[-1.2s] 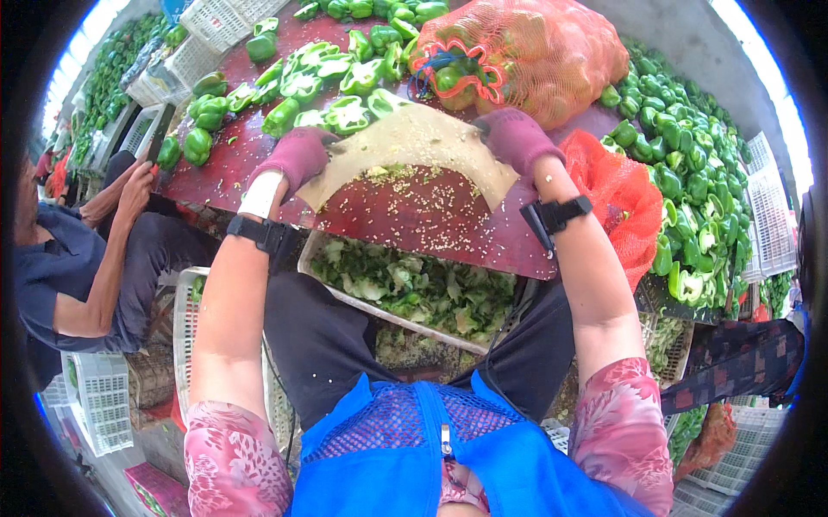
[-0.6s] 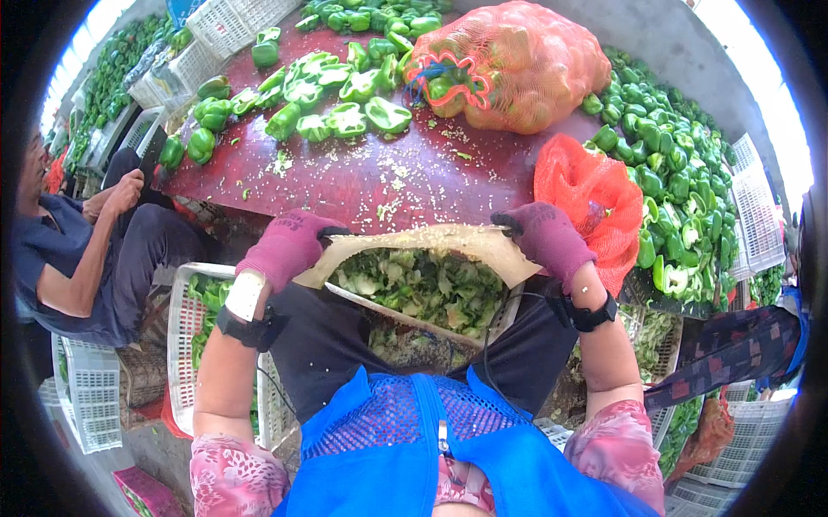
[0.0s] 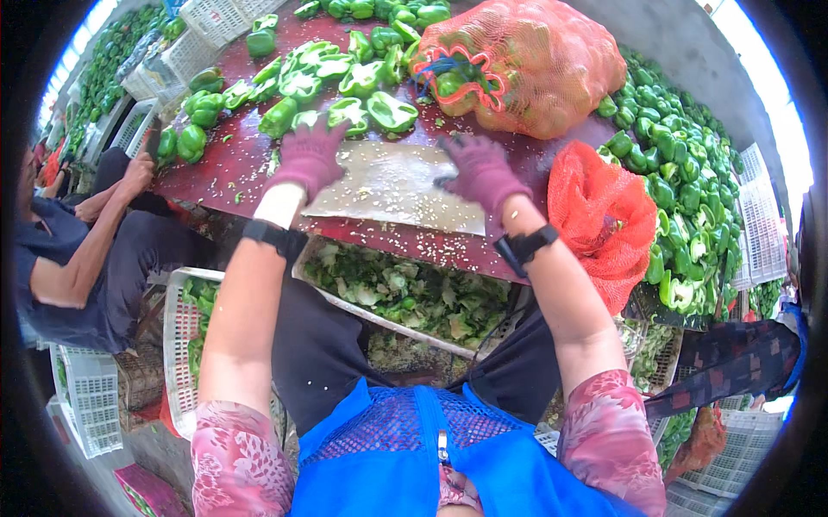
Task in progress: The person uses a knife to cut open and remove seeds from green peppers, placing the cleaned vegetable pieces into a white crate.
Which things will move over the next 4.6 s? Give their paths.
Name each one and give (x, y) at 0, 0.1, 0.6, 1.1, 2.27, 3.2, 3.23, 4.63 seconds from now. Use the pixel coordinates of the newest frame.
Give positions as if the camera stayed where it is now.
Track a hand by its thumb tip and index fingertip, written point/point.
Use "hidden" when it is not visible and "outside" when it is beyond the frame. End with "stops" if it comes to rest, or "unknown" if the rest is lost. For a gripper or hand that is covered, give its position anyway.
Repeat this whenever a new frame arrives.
green pepper half: (391, 111) (391, 111) (397, 112) (457, 181) (380, 211) hidden hidden hidden
green pepper half: (347, 115) (347, 115) (347, 115) (347, 115) (347, 115) (347, 115) (347, 115) (400, 211)
left hand: (337, 168)/(345, 123) (361, 198)/(358, 157) (378, 139)/(383, 125) (394, 183)/(383, 149) (328, 221)/(319, 195) (211, 290)/(177, 262) (222, 267)/(189, 236) (376, 190)/(382, 181)
right hand: (440, 184)/(444, 139) (431, 215)/(429, 173) (435, 186)/(449, 164) (449, 186)/(442, 178) (433, 196)/(420, 196) (405, 222)/(405, 210) (406, 220)/(406, 208) (397, 237)/(411, 207)

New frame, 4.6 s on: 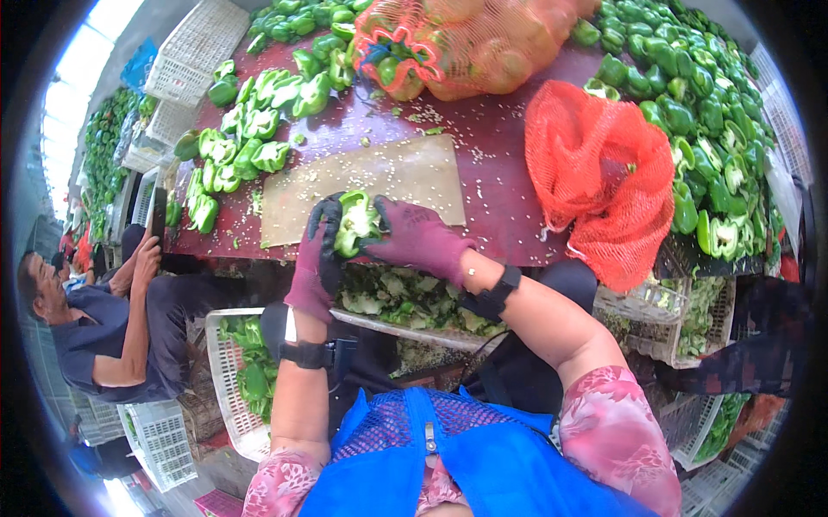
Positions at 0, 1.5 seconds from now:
green pepper half: (356, 222) (303, 231)
pale pepper seed core: (361, 221) (408, 282)
left hand: (330, 208)/(341, 194) (283, 231)/(291, 208)
right hand: (365, 248)/(380, 210) (372, 243)/(383, 239)

